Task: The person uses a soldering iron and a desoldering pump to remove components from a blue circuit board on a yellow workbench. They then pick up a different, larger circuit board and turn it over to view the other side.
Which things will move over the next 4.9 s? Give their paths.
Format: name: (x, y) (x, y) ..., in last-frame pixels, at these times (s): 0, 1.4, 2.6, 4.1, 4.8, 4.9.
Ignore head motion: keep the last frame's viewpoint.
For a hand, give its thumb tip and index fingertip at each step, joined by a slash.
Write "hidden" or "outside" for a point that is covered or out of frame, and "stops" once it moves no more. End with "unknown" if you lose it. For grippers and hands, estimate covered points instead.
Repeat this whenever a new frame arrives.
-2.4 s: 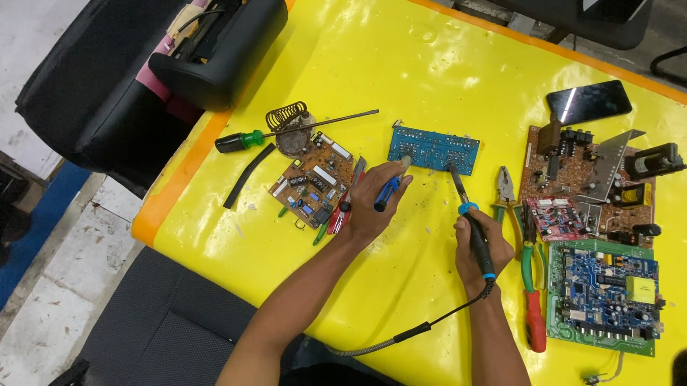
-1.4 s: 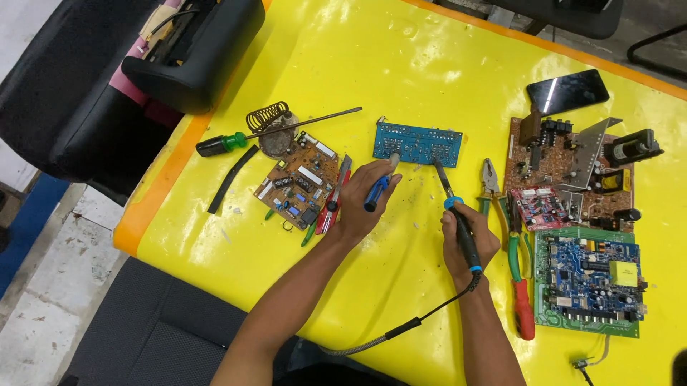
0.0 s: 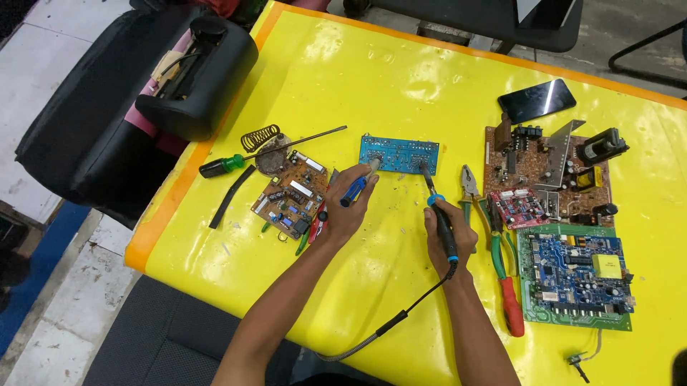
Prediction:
left hand: (376, 180)/(371, 169) (374, 176)/(367, 166) (383, 180)/(378, 168) stops

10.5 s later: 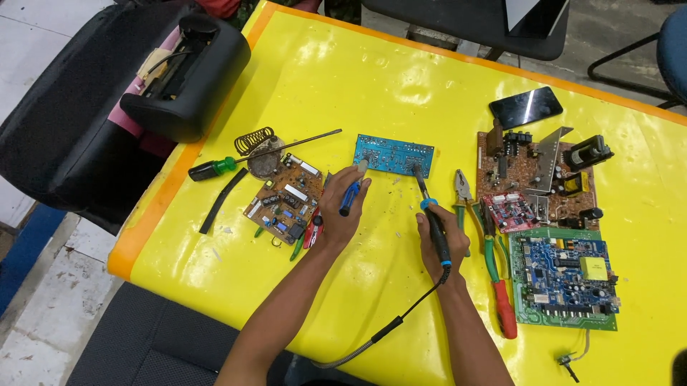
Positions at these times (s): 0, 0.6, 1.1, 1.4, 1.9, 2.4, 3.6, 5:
blue and black soldering iron: (434, 220) (434, 221) (396, 218) (270, 208) (215, 189) (237, 166) (232, 171) (221, 169)
blue and silver desoldering pump: (354, 186) (345, 207) (358, 218) stops
left hand: (368, 182)/(363, 171) (353, 212)/(356, 196) (303, 240)/(299, 221) (204, 268)/(196, 260) (178, 284)/(166, 278) (176, 293)/(166, 287) (241, 301)/(233, 287) (198, 284)/(152, 284)
right hand: (420, 214)/(430, 206) (422, 216)/(432, 207) (383, 221)/(393, 204) (251, 219)/(257, 198) (197, 195)/(213, 180) (243, 168)/(242, 160) (243, 172)/(235, 157) (236, 164)/(235, 153)

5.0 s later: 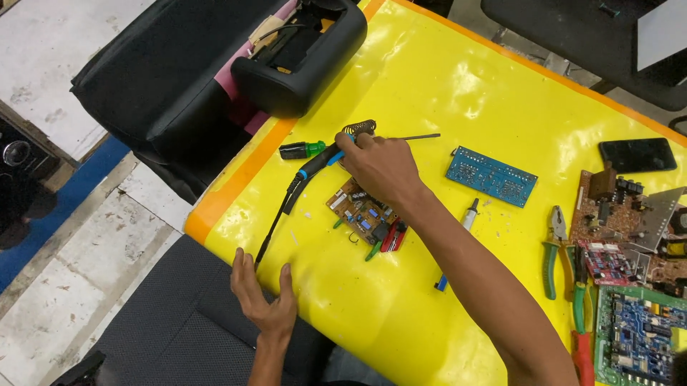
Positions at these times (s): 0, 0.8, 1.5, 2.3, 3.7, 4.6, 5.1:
blue and silver desoldering pump: (465, 228) (472, 242) (427, 213) (437, 218) stops
small blue circuit board with dark component side: (491, 177) (493, 176) (509, 224) (491, 257) (503, 249) (510, 248) (510, 239)
left hand: (282, 267)/(247, 258) (453, 286)/(445, 262) (423, 232)/(412, 229) (475, 278)/(475, 245) (490, 259)/(496, 248) (508, 260)/(508, 228) (498, 235)/(481, 191)
right hand: (343, 153)/(345, 142) (512, 201)/(517, 165) (533, 247)/(534, 243) (511, 287)/(518, 282) (516, 270)/(526, 240) (505, 269)/(547, 229) (533, 253)/(561, 226)

